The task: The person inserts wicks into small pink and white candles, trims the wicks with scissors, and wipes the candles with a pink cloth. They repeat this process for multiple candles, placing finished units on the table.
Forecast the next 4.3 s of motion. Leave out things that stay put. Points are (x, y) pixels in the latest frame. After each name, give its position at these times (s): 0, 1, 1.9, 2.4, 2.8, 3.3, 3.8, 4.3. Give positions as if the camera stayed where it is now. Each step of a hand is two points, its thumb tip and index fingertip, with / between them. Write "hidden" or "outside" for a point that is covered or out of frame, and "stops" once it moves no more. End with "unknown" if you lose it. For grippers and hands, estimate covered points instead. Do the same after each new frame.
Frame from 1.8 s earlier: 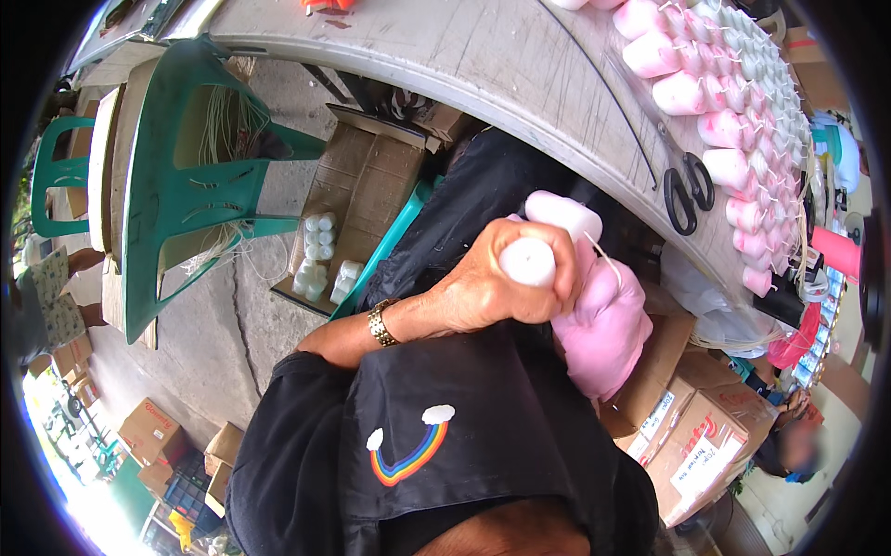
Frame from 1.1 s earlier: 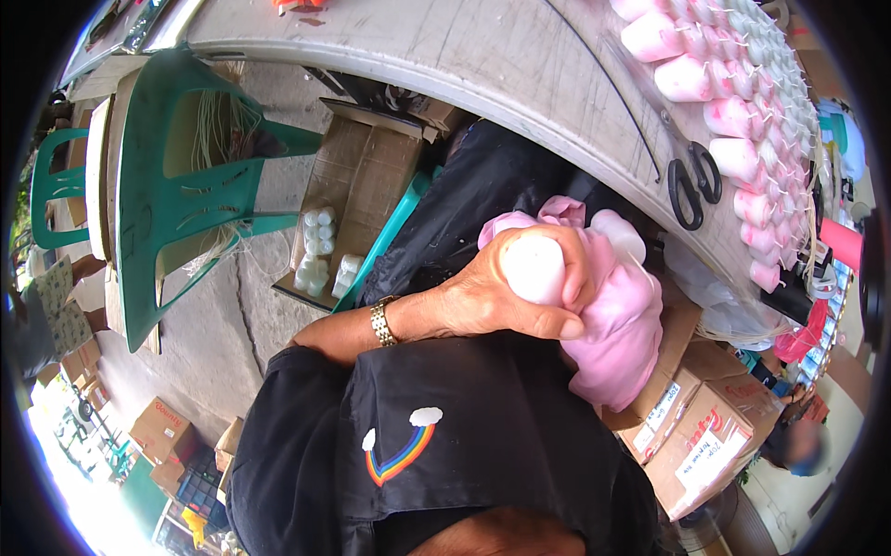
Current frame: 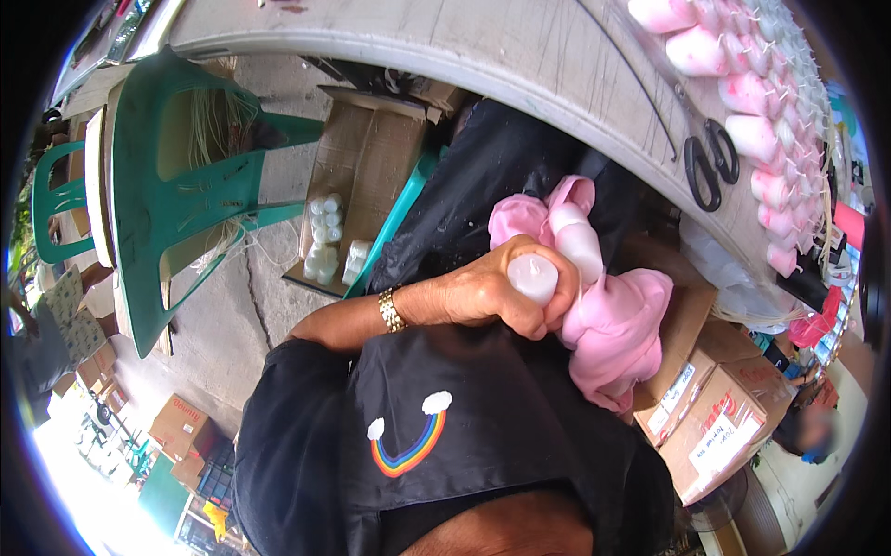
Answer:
black-handled scissors: (697, 125) (697, 125) (695, 120) (759, 213) (745, 293) (790, 387) (688, 219) (559, 283)
pink cloth: (613, 327) (606, 344) (567, 238) stops
small pink and white candle: (532, 278) (520, 327) (570, 249) (585, 242) (588, 243) (576, 228) (571, 228) (475, 213)
small pink and white candle: (579, 252) (581, 285) (580, 161) stops
left hand: (538, 341)/(539, 321) (523, 373)/(523, 365) (580, 288)/(581, 237) (601, 280)/(596, 231) (600, 268)/(599, 235) (599, 252)/(595, 226) (606, 235)/(582, 216) (499, 231)/(491, 191)
right hand: (571, 299)/(578, 277) (560, 292)/(566, 273) (675, 180)/(709, 120) (744, 227)/(761, 198) (718, 272)/(729, 239) (772, 353)/(757, 298) (662, 228)/(671, 201) (585, 348)/(535, 283)

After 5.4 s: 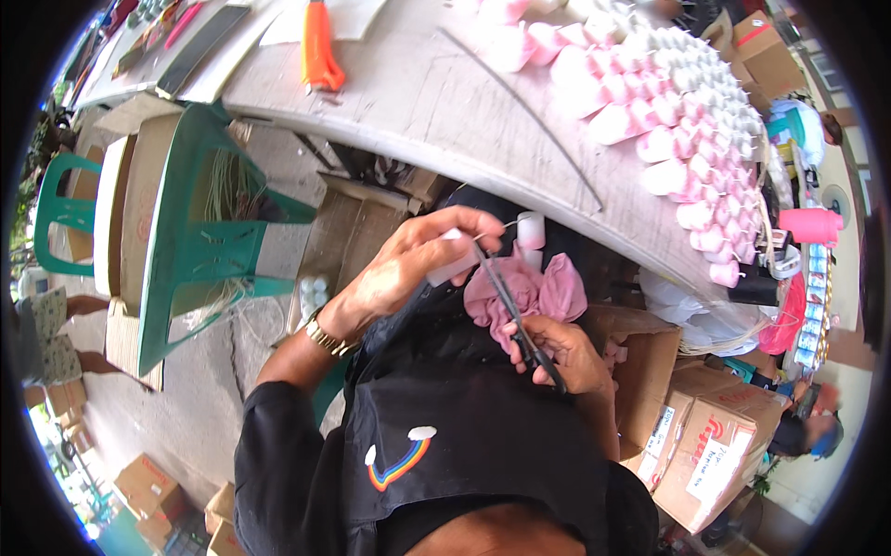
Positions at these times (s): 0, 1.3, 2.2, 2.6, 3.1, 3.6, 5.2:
black-handled scissors: (521, 328) (499, 301) (633, 198) stops
small pink and white candle: (448, 259) (449, 266) (464, 292) (455, 290) (460, 291) (460, 289) hidden
left hand: (468, 241)/(492, 234) (444, 244)/(503, 230) (480, 278)/(512, 276) (468, 284)/(499, 280) (475, 287)/(503, 282) (480, 285)/(507, 279) (530, 321)/(561, 301)
right hand: (521, 380)/(505, 328) (501, 345)/(490, 307) (654, 236)/(657, 216) (507, 290)/(501, 258) (514, 286)/(507, 263) (515, 281)/(514, 269) (594, 320)/(593, 313)

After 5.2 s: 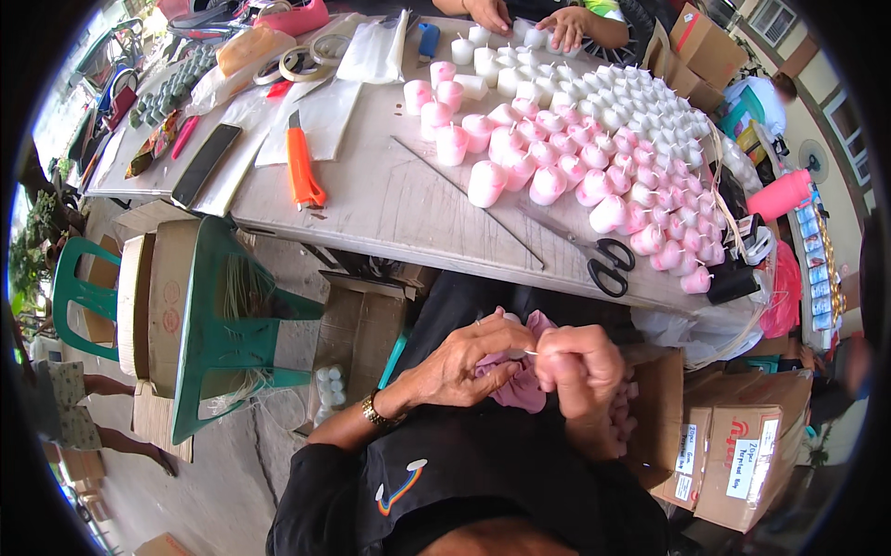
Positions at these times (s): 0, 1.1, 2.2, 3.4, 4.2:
left hand: (509, 367)/(532, 344) (515, 352)/(521, 321) (511, 345)/(517, 335) (500, 331)/(497, 325) (495, 317)/(492, 318)
right hand: (552, 351)/(550, 346) (588, 314)/(580, 307) (522, 337)/(528, 332) (514, 323)/(513, 314) (510, 319)/(512, 313)

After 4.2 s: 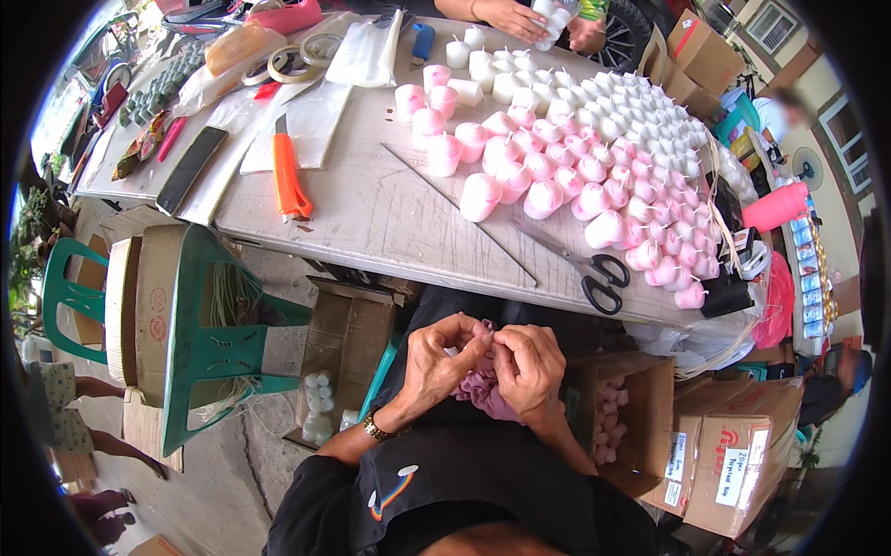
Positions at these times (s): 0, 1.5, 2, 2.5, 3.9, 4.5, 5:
small pink and white candle: hidden hidden hidden hidden hidden (436, 343) (416, 340)
left hand: (485, 337)/(483, 338) (494, 354)/(490, 344) (495, 354)/(491, 348) (490, 352)/(498, 344) (485, 353)/(478, 350) (468, 339)/(458, 326) (437, 352)/(429, 322)
right hand: (501, 340)/(503, 335) (506, 348)/(509, 345) (508, 349)/(512, 346) (507, 347)/(514, 349) (511, 346)/(513, 342) (482, 346)/(476, 321) (483, 345)/(477, 320)

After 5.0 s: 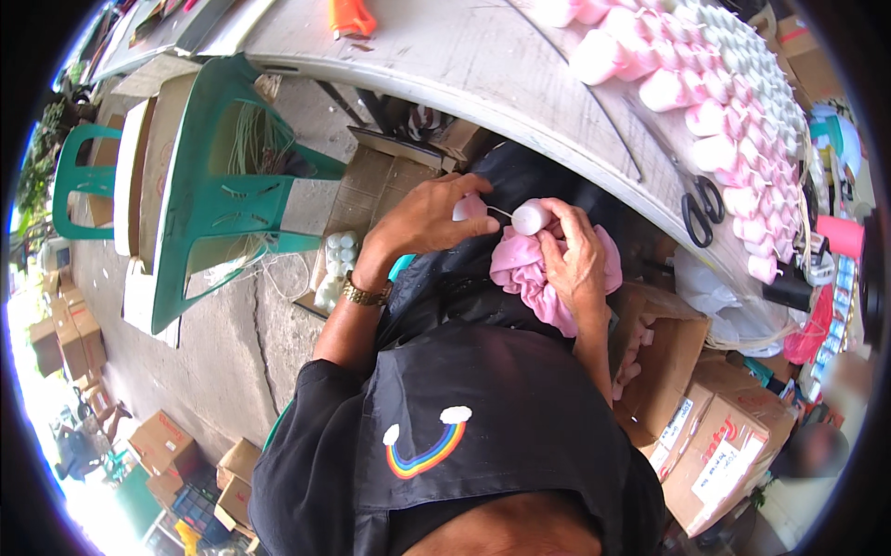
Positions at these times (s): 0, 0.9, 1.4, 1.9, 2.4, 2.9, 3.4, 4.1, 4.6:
pink cloth: (536, 275) (575, 301) (577, 266) (612, 270) (600, 275) (598, 265) (577, 279) (590, 260) (603, 257)
small pink and white candle: (469, 210) hidden hidden hidden hidden hidden (523, 293) (521, 230) (534, 230)
small pink and white candle: (530, 217) (522, 190) (557, 198) (578, 223) (583, 203) (585, 205) (584, 181) (617, 198) (625, 197)
left hand: (492, 229)/(488, 191) (511, 195)/(500, 216) (556, 242)/(549, 233) (574, 281)/(556, 272) (560, 241)/(545, 252) (563, 231)/(547, 252) (583, 233)/(576, 271) (547, 284)/(557, 203) (574, 281)/(581, 237)
right hand: (543, 233)/(545, 203) (679, 285)/(672, 267) (568, 308)/(574, 261) (611, 286)/(627, 243) (591, 241)/(553, 226) (590, 243)/(579, 229) (587, 249)/(543, 248) (633, 272)/(613, 221) (600, 283)/(636, 250)

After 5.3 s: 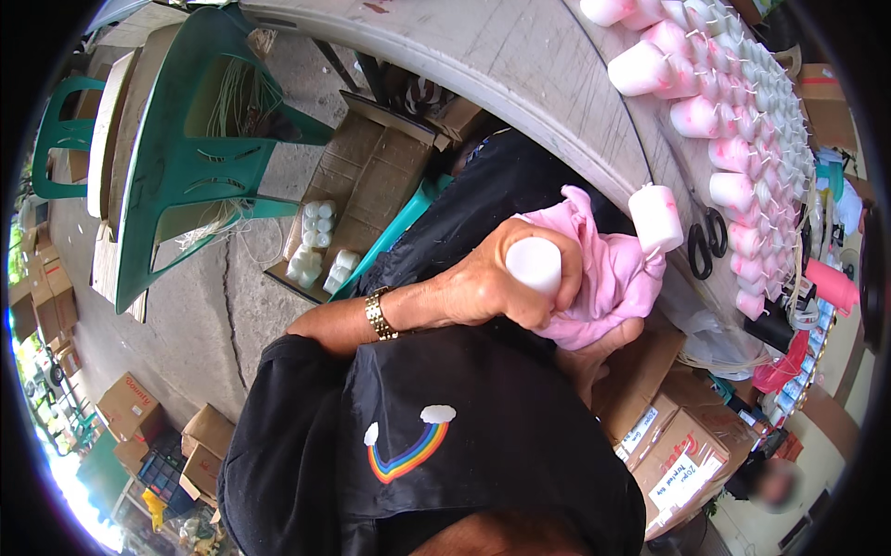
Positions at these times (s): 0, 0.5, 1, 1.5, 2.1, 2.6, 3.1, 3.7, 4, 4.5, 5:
pink cloth: (599, 278) (557, 275) (547, 273) (547, 273) (547, 273) (547, 273) (547, 273) (594, 326) (553, 308) (573, 279) (554, 272)
small pink and white candle: (533, 264) (480, 222) (502, 225) (496, 203) (487, 195) (463, 189) (462, 167) (449, 158) (515, 259) (514, 215) (411, 124)
small pink and white candle: (656, 218) (565, 249) (565, 249) (565, 249) (565, 249) (565, 249) (565, 249) (608, 216) (594, 251) (606, 196) (593, 197)
left hand: (548, 327)/(554, 307) (521, 273)/(512, 251) (549, 271)/(531, 249) (538, 220)/(534, 217) (502, 149)/(502, 180) (512, 209)/(508, 189) (508, 164)/(502, 163) (488, 151)/(483, 148) (568, 289)/(552, 248) (536, 242)/(540, 209) (519, 134)/(465, 101)
right hand: (617, 293)/(613, 263) (555, 292)/(564, 259) (595, 291)/(596, 284) (526, 251)/(527, 233) (503, 272)/(498, 267) (589, 278)/(589, 274) (575, 294)/(579, 302) (593, 303)/(589, 296) (533, 281)/(528, 274) (539, 256)/(537, 247) (532, 254)/(533, 243)

